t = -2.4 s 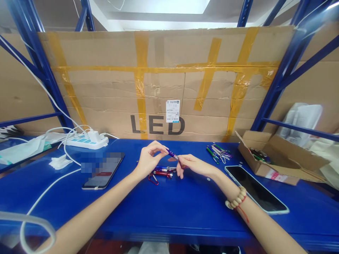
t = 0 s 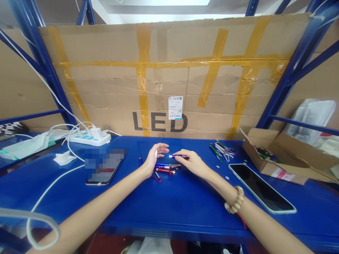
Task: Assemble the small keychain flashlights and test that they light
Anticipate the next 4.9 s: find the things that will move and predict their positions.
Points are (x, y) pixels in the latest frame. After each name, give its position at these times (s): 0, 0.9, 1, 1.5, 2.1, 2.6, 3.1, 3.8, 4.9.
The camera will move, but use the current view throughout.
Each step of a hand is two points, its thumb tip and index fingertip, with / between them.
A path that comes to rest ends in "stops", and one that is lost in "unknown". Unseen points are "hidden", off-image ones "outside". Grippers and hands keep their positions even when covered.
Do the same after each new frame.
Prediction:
purple keychain flashlight: (178, 156) (177, 159) (178, 158) (178, 159) (179, 159) (178, 158) (178, 158) (179, 157) (214, 148)
left hand: (162, 142)/(169, 146) (162, 143)/(169, 147) (162, 143)/(169, 147) (162, 143)/(168, 147) (162, 143)/(169, 148) (162, 143)/(169, 148) (162, 143)/(169, 148) (160, 142)/(166, 147) (162, 162)/(161, 161)
right hand: (174, 156)/(171, 157) (173, 157)/(172, 162) (173, 157)/(172, 161) (172, 160)/(173, 162) (173, 159)/(171, 160) (173, 159)/(171, 160) (173, 161)/(172, 160) (175, 156)/(173, 159) (212, 151)/(208, 150)

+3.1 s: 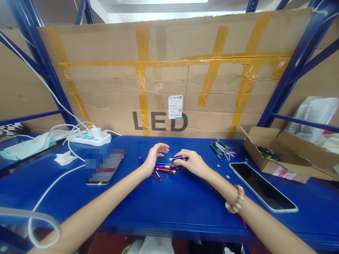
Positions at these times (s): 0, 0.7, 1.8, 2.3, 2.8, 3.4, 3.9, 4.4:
purple keychain flashlight: (179, 157) (179, 157) (214, 147) hidden hidden hidden hidden hidden
blue keychain flashlight: (164, 165) (164, 165) (164, 165) (166, 165) (171, 154) (176, 152) (175, 159) (177, 156)
left hand: (162, 143)/(169, 148) (160, 142)/(166, 146) (162, 161)/(161, 160) (167, 164)/(167, 166) (170, 153)/(169, 160) (165, 142)/(166, 152) (163, 144)/(168, 148) (165, 143)/(174, 147)
right hand: (173, 160)/(172, 160) (176, 155)/(173, 158) (212, 150)/(209, 149) (167, 167)/(167, 167) (173, 155)/(169, 157) (178, 151)/(173, 155) (174, 155)/(170, 159) (173, 155)/(173, 156)

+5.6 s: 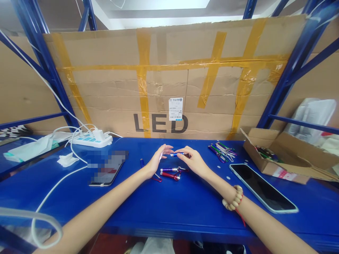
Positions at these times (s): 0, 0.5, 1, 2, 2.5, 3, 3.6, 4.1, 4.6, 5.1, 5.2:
blue keychain flashlight: (179, 154) (179, 155) (179, 154) (182, 152) (212, 149) hidden hidden hidden hidden hidden hidden
blue keychain flashlight: (142, 162) (142, 162) (142, 162) (142, 166) (142, 167) (156, 152) (172, 153) (178, 156) stops
left hand: (165, 144)/(174, 148) (165, 144)/(174, 148) (164, 143)/(173, 148) (162, 149)/(160, 151) (149, 159)/(144, 157) (160, 142)/(160, 144) (174, 152)/(173, 148) (163, 144)/(171, 148) stops
right hand: (177, 154)/(174, 154) (175, 155)/(174, 155) (176, 154)/(173, 154) (184, 152)/(180, 151) (215, 154)/(211, 152) (177, 152)/(174, 150) (174, 153)/(168, 154) (175, 154)/(173, 160) (173, 157)/(172, 158) stops

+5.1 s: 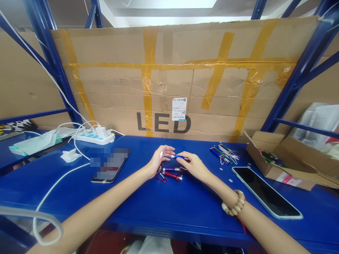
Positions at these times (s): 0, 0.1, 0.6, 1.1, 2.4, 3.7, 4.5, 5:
blue keychain flashlight: (180, 157) (180, 157) (179, 157) (178, 160) (187, 155) (216, 152) stops
red keychain flashlight: (160, 168) (160, 168) (160, 168) (160, 168) (160, 166) (177, 154) (182, 157) (183, 159)
left hand: (168, 144)/(175, 150) (168, 145)/(175, 150) (167, 144)/(175, 149) (167, 144)/(175, 150) (167, 157)/(163, 157) (176, 150)/(174, 152) (167, 145)/(174, 147) (168, 146)/(175, 149)
right hand: (176, 158)/(173, 158) (176, 158)/(173, 158) (175, 158)/(173, 159) (174, 160)/(173, 161) (187, 156)/(185, 154) (177, 154)/(170, 154) (178, 156)/(174, 159) (176, 157)/(176, 161)

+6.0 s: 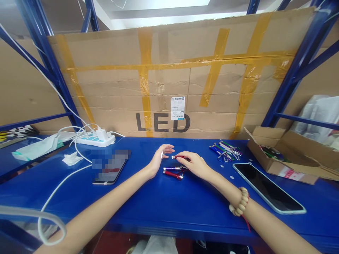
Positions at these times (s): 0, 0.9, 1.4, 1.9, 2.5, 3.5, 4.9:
red keychain flashlight: (180, 157) (181, 160) (179, 159) (180, 159) (200, 150) (212, 152) (212, 152)
purple keychain flashlight: (171, 169) (171, 169) (171, 169) (171, 169) (171, 169) (180, 156) (180, 159)
left hand: (167, 145)/(174, 147) (167, 145)/(175, 148) (167, 145)/(174, 148) (166, 145)/(175, 148) (171, 158)/(173, 159) (171, 145)/(171, 145) (167, 146)/(172, 148)
right hand: (176, 157)/(174, 159) (174, 160)/(174, 163) (176, 158)/(172, 159) (175, 159)/(173, 162) (202, 152)/(199, 152) (177, 155)/(172, 156) (175, 159)/(173, 161)

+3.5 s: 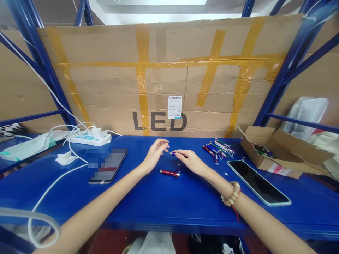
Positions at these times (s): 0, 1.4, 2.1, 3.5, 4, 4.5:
purple keychain flashlight: (177, 154) (177, 157) (178, 158) (176, 158) (177, 158) (210, 146)
left hand: (168, 143)/(169, 143) (164, 144)/(169, 146) (164, 145)/(169, 146) (162, 142)/(172, 142) (163, 143)/(173, 145) (170, 175)/(168, 170)
right hand: (174, 153)/(169, 154) (172, 157)/(170, 159) (172, 159)/(171, 161) (172, 159)/(169, 159) (172, 159)/(170, 159) (208, 150)/(205, 150)

